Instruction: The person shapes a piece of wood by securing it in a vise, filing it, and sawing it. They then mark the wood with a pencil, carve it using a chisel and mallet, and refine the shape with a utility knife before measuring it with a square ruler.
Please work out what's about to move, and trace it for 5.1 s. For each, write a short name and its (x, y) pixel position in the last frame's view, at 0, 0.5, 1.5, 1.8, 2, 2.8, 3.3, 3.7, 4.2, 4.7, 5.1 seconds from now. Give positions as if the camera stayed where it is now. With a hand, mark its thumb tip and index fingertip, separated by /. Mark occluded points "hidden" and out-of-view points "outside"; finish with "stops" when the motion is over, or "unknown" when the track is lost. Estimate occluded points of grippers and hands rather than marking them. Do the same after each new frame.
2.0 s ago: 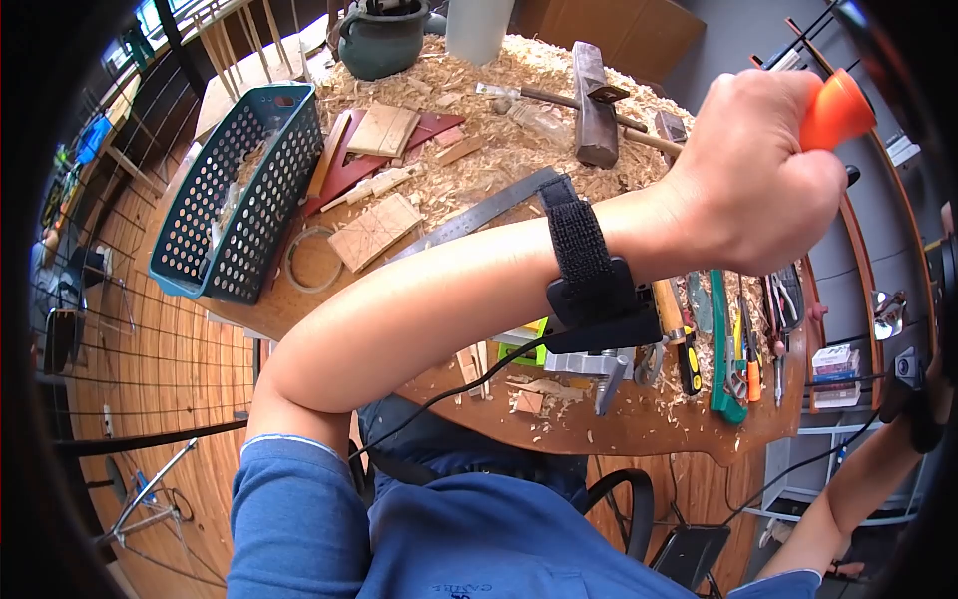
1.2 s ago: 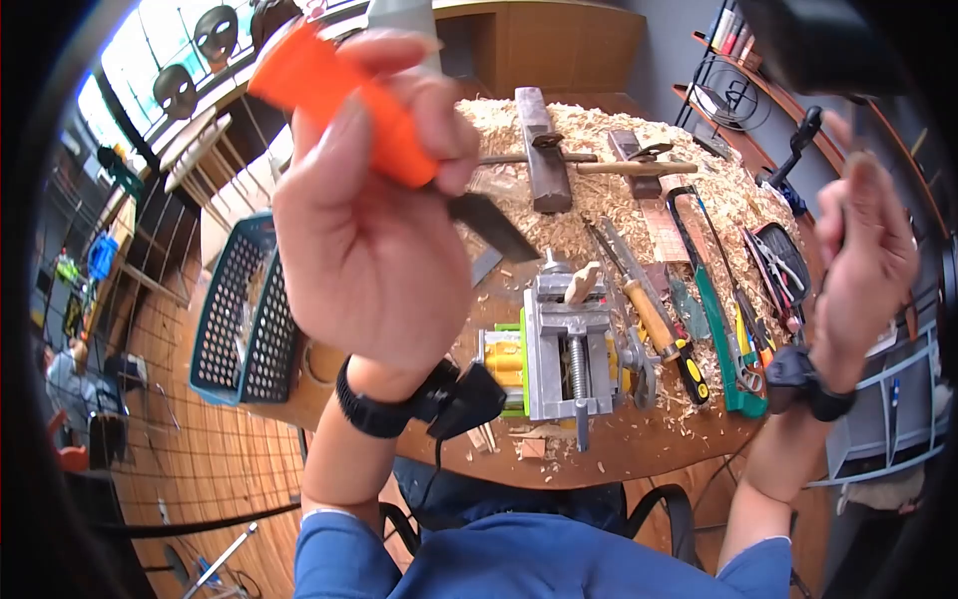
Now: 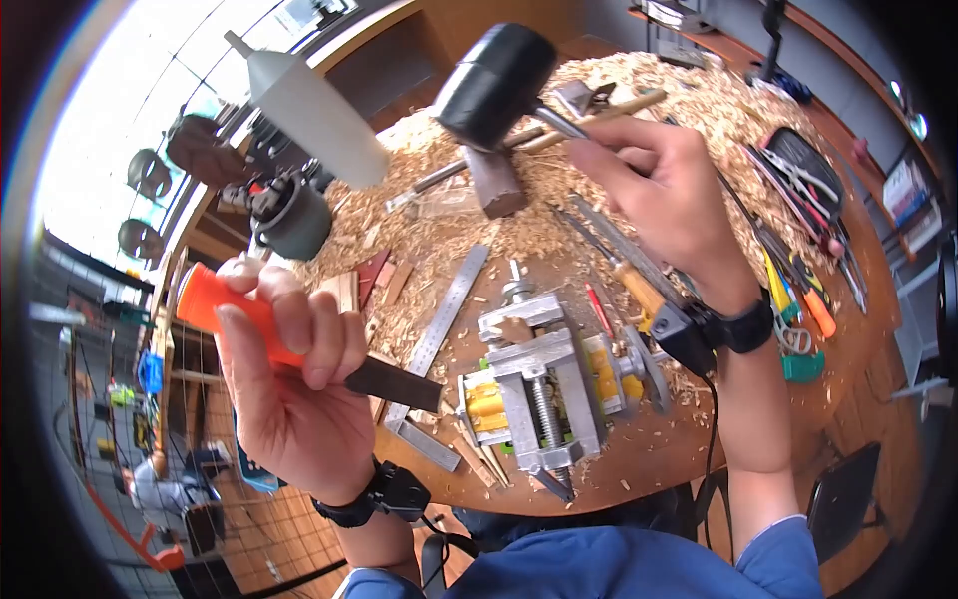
orange-handled chisel: (299, 341) (269, 289) (275, 257) (266, 248) (253, 229) (188, 241) (213, 197) (224, 201) (274, 148) (309, 133) (361, 222)
black rubber mallet: (557, 120) (563, 127) (557, 121) (550, 59) (542, 9) outside outside hidden hidden (91, 119) (230, 50)
left hand: (212, 320)/(242, 279) (212, 237)/(245, 264) (254, 242)/(286, 237) (247, 283)/(275, 256) (238, 275)/(259, 239) (167, 261)/(224, 248) (203, 225)/(251, 195) (187, 212)/(235, 177) (259, 171)/(322, 151) (299, 126)/(375, 155) (337, 194)/(370, 169)
right hand: (572, 154)/(575, 151) (568, 148)/(563, 153) (563, 138)/(555, 150) (567, 143)/(555, 152) (578, 41)/(570, 51) unknown

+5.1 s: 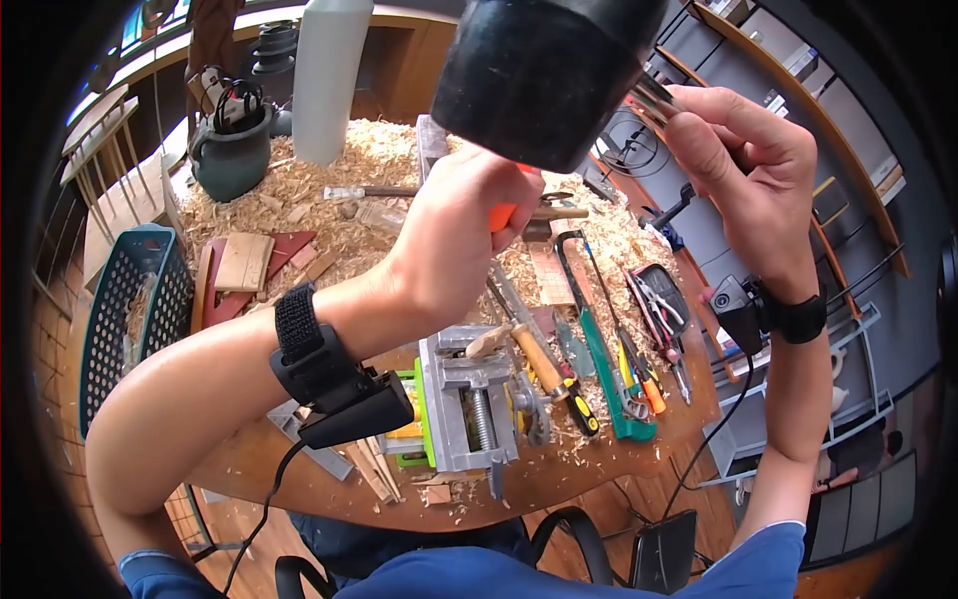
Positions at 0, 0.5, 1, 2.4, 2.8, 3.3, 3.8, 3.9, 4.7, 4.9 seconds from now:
orange-handled chisel: (504, 213) (536, 168) (545, 149) (579, 131) (474, 252) (465, 301) (468, 316) (459, 316) (485, 378) (443, 285)
black rubber mallet: (629, 87) (711, 112) (735, 140) (725, 84) (576, 241) (528, 303) (520, 313) (521, 312) (527, 326) (527, 326)
left hand: (523, 187)/(531, 185) (525, 214)/(526, 229) (551, 204)/(552, 220) (569, 185)/(568, 201) (503, 326)/(493, 281) (495, 345)/(502, 305) (488, 333)/(503, 302) (483, 338)/(496, 307) (513, 387)/(553, 341) (445, 311)/(462, 275)
right hand: (663, 132)/(646, 97) (716, 162)/(700, 158) (729, 178)/(713, 170) (740, 139)/(719, 144) (588, 267)/(583, 265) (545, 320)/(543, 310) (539, 328)/(538, 321) (541, 330)/(542, 320) (563, 455)/(561, 376) (562, 401)/(570, 347)

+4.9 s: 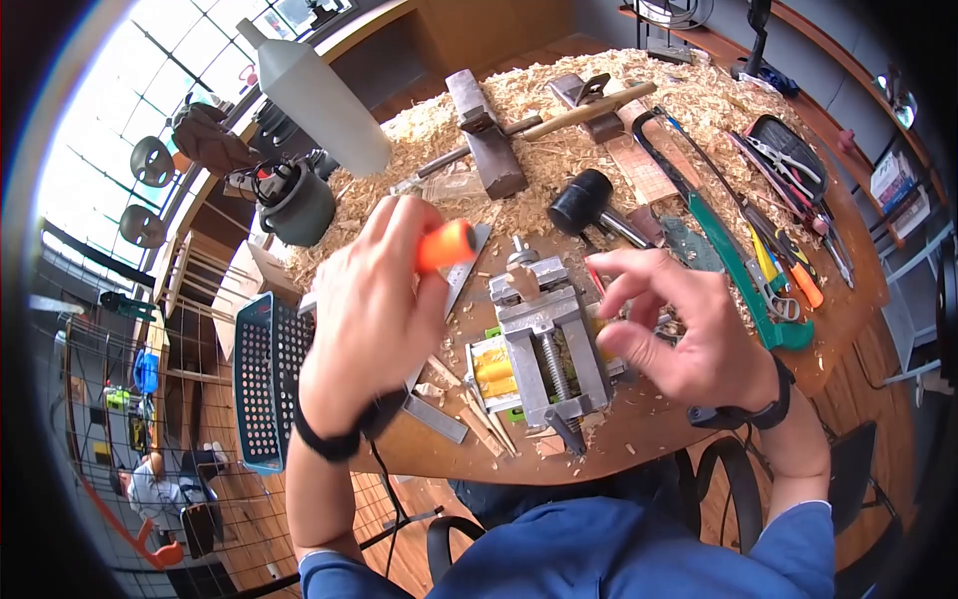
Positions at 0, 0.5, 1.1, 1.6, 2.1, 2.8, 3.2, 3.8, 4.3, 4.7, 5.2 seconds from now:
orange-handled chisel: (434, 250) (460, 282) (449, 289) stops
small carved wood piece: (524, 282) (524, 282) (517, 276) (515, 274) (375, 213) (318, 199) (329, 163) (364, 157) (331, 164) (325, 167) (414, 157)
yellow and black utility knife: (763, 258) (763, 258) (763, 258) (763, 258) (763, 258) (763, 258) (763, 258) (763, 258) (764, 248) (762, 245) (731, 172)
metal vise crank handle: (566, 433) (566, 433) (551, 430) (559, 433) (585, 436) stops
left hand: (435, 277)/(438, 235) (450, 295)/(466, 254) (524, 302)/(521, 285) (537, 295)/(528, 288) (378, 234)/(410, 203) (319, 217)/(343, 208) (353, 198)/(356, 149) (381, 199)/(384, 142) (359, 200)/(355, 147) (355, 202)/(351, 148) (374, 160)/(437, 117)
right hand: (600, 341)/(598, 266) (572, 456)/(575, 413) (559, 441)/(561, 414) (575, 477)/(574, 453) (675, 375)/(697, 376) (799, 277)/(797, 273) (790, 261)/(792, 250) (776, 241)/(778, 238) (770, 264)/(777, 256) (765, 264)/(772, 256) (726, 202)/(731, 165)

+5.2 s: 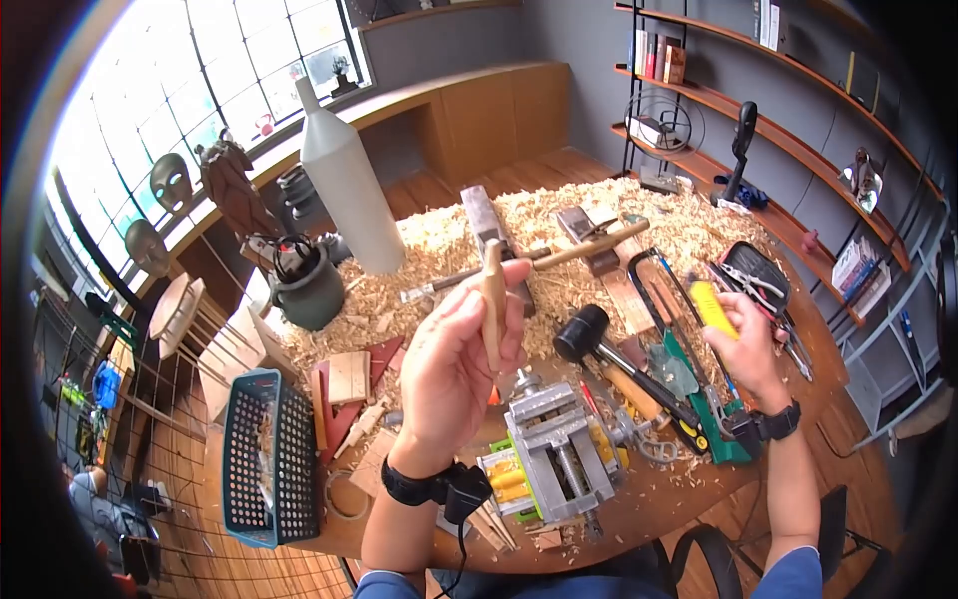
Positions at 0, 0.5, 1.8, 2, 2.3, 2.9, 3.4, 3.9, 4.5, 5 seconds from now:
small carved wood piece: (493, 299) (468, 278) (406, 295) (416, 295) (430, 302) (390, 309) (391, 278) (421, 275) (435, 289) (511, 314)
yellow and black utility knife: (711, 310) (576, 279) (528, 317) (529, 317) (535, 324) (520, 325) (516, 287) (516, 300) (525, 287) (569, 305)
left hand: (467, 299)/(511, 266) (470, 291)/(467, 256) (401, 287)/(404, 258) (395, 306)/(409, 272) (406, 315)/(415, 288) (404, 304)/(403, 290) (403, 276)/(411, 263) (424, 277)/(443, 275) (425, 283)/(445, 297) (507, 323)/(495, 319)
right hand: (706, 334)/(711, 303) (585, 268)/(550, 253) (535, 346)/(533, 334) (541, 344)/(538, 339) (547, 343)/(545, 343) (532, 335)/(545, 346) (545, 308)/(552, 325) (546, 325)/(546, 333) (556, 317)/(537, 310) (567, 311)/(542, 289)

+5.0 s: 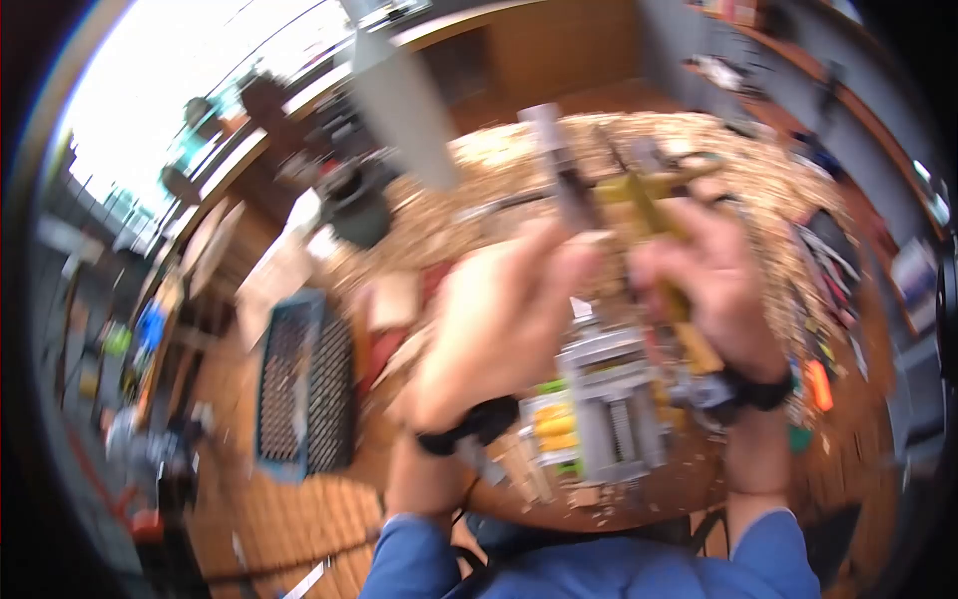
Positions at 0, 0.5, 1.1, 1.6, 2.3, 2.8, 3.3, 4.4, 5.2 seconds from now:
small carved wood piece: (584, 243) (649, 309) (738, 424) (615, 267) (447, 250) (431, 206) (438, 309) hidden hidden
yellow and black utility knife: (651, 240) (685, 207) (762, 217) (702, 223) (686, 229) (673, 200) (723, 277) (757, 552) (758, 527)
left hand: (578, 253)/(563, 247) (621, 301)/(596, 298) (688, 448)/(670, 412) (601, 313)/(603, 291) (474, 253)/(502, 249) (446, 187)/(466, 207) (478, 321)/(503, 307) (451, 582)/(420, 580) (447, 554)/(413, 553)
right hand: (652, 247)/(622, 217) (691, 222)/(664, 184) (768, 214)/(728, 170) (706, 246)/(665, 202) (685, 243)/(645, 221) (669, 208)/(642, 213) (713, 315)/(667, 277) (734, 565)/(740, 561) (733, 539)/(742, 539)

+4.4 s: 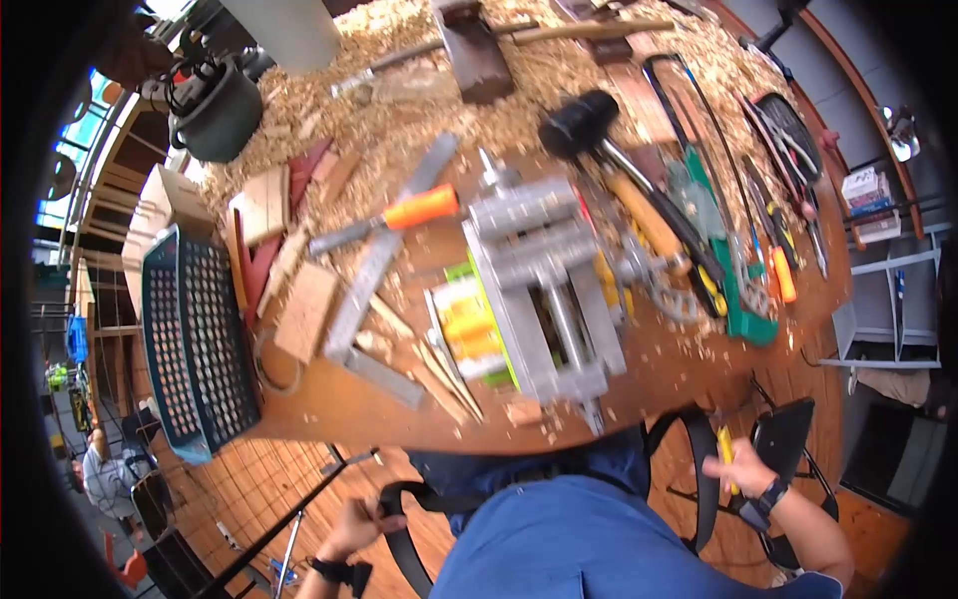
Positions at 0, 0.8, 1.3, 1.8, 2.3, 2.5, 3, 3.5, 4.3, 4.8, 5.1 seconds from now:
small carved wood piece: hidden hidden (359, 484) (268, 219) (433, 6) outside (426, 7) outside outside (443, 6) (435, 13)
yellow and black utility knife: (726, 454) (722, 424) (749, 430) (771, 144) (624, 30) (607, 48) (619, 55) (633, 79) (550, 32) (540, 79) (551, 97)
left hand: (405, 521)/(374, 526) (390, 492)/(356, 500) (374, 501)/(350, 511) (306, 260)/(306, 266) outside/(511, 39) outside/(480, 18) (404, 14)/(458, 20) outside outside (491, 83)/(474, 20) (529, 101)/(473, 16)
right hand: (703, 468)/(708, 462) (697, 438)/(706, 437) (731, 433)/(734, 437) (796, 208)/(784, 162) (639, 64)/(628, 14) (615, 80)/(610, 31) (617, 84)/(595, 51) (671, 165)/(575, 24) (582, 148)/outside (584, 210)/outside (602, 230)/outside

